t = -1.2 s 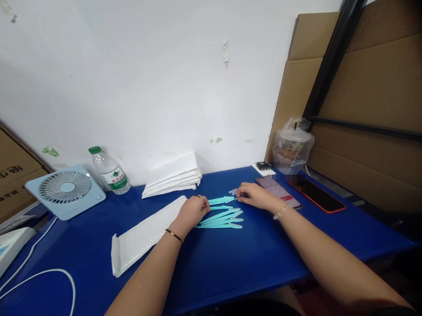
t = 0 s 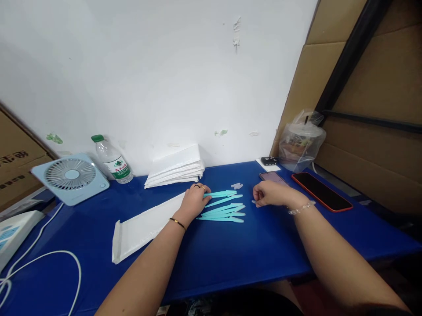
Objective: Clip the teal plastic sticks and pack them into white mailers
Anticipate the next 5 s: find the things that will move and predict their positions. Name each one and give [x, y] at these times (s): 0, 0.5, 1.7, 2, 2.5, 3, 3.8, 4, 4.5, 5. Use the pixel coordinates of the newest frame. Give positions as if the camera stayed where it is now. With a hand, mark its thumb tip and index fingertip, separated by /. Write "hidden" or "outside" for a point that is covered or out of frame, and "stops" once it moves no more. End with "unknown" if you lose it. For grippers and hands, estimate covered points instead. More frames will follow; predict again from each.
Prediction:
right hand: [259, 207]/[259, 202] [250, 195]/[245, 191] [239, 180]/[243, 182] [237, 183]/[239, 187] [241, 192]/[241, 192] [239, 195]/[239, 195] [241, 194]/[241, 194] [243, 194]/[242, 194] [245, 193]/[244, 193] [234, 184]/[231, 185]

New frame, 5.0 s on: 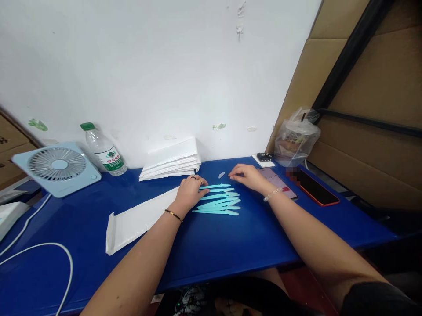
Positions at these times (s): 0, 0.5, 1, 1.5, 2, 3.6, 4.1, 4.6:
white padded mailer: [141, 219] [141, 219] [141, 219] [141, 219] [141, 219] [141, 219] [141, 219] [158, 214]
bunch of teal plastic sticks: [219, 201] [222, 200] [225, 199] [225, 199] [225, 199] [231, 212] [260, 229] hidden
small clear plastic cap: [222, 176] [225, 173] [230, 183] [228, 184] hidden hidden hidden hidden
left hand: [208, 189]/[207, 186] [221, 200]/[215, 184] [225, 204]/[215, 184] unknown
right hand: [230, 178]/[227, 179] [226, 174]/[225, 174] [232, 184]/[228, 184] [232, 186]/[229, 185] [238, 188]/[232, 181] [214, 201]/[206, 198] [250, 221]/[251, 229] unknown

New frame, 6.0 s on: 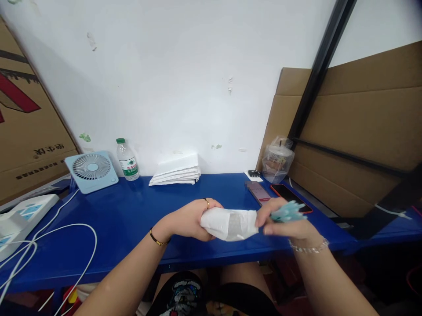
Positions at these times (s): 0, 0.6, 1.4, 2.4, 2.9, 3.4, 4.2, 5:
white padded mailer: [229, 224] [227, 208] [215, 177] [214, 221] [220, 174] [222, 175] [228, 175] [228, 175]
white padded mailer: [177, 163] [177, 163] [177, 163] [177, 163] [177, 163] [177, 163] [168, 186] [186, 184]
bunch of teal plastic sticks: [288, 213] [257, 179] hidden hidden hidden hidden hidden hidden
left hand: [212, 241]/[227, 215] [224, 226]/[231, 210] [211, 189]/[210, 180] [210, 262]/[216, 254] [197, 223]/[196, 204] [199, 224]/[202, 213] [164, 187]/[180, 187] [171, 179]/[178, 176]
right hand: [266, 221]/[264, 219] [231, 194]/[227, 196] [228, 182]/[225, 180] [222, 255]/[219, 253] [234, 176]/[233, 177] [236, 171]/[239, 170] [195, 178]/[192, 177] [211, 185]/[209, 184]

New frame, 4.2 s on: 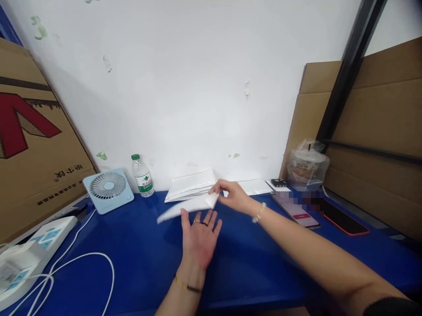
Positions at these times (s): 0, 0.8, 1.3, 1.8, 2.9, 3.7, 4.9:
white padded mailer: [189, 206] [208, 202] [223, 188] [226, 185] [194, 189] [175, 225] [173, 223]
left hand: [185, 209]/[202, 206] [193, 199]/[198, 194] [223, 177]/[212, 171] [230, 175]/[216, 169] [191, 180]/[181, 171] [206, 231]/[200, 209] [224, 204]/[224, 202]
right hand: [220, 197]/[216, 196] [237, 204]/[234, 201] [258, 193]/[249, 192] [249, 193]/[247, 198] [245, 200]/[249, 209] [248, 208]/[248, 207] [250, 204]/[251, 204]

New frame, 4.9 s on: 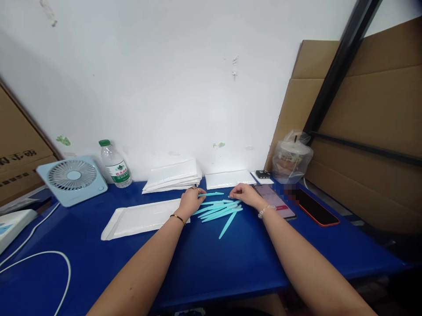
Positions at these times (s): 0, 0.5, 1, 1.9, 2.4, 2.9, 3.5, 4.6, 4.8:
left hand: [204, 195]/[205, 194] [208, 203]/[206, 205] [206, 208]/[203, 209] [211, 200]/[208, 202] [213, 202]/[211, 207] [208, 202]/[207, 202] [212, 207]/[209, 210] [212, 203]/[208, 206] [209, 203]/[207, 200]
right hand: [230, 196]/[232, 196] [229, 202]/[231, 203] [226, 202]/[226, 204] [234, 197]/[235, 198] [232, 202]/[234, 204] [233, 199]/[234, 200] [233, 205]/[234, 205] [233, 203]/[236, 203] [234, 208]/[235, 204]

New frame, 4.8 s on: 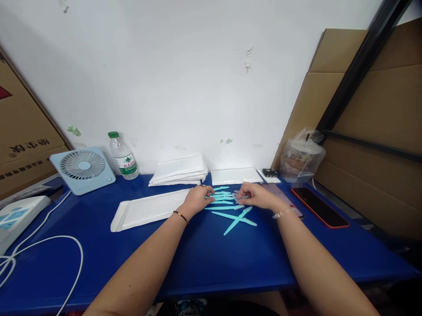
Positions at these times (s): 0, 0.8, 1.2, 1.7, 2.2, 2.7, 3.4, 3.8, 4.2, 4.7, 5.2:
bunch of teal plastic sticks: [226, 205] [225, 203] [227, 203] [227, 200] [226, 201] [222, 198] stops
left hand: [214, 198]/[213, 196] [213, 199]/[213, 199] [229, 209]/[227, 209] [222, 202]/[220, 204] [226, 210]/[224, 207] [217, 192]/[217, 199] [216, 192]/[215, 193] [219, 193]/[217, 195] [223, 210]/[219, 209] [215, 203]/[213, 204] [217, 201]/[215, 202]
right hand: [240, 204]/[241, 201] [243, 201]/[244, 200] [243, 212]/[242, 209] [238, 201]/[240, 201] [244, 224]/[245, 220] [244, 188]/[242, 186] [239, 181]/[238, 186] [232, 187]/[230, 191] [242, 205]/[243, 203] [246, 202]/[246, 203] [240, 199]/[238, 200]

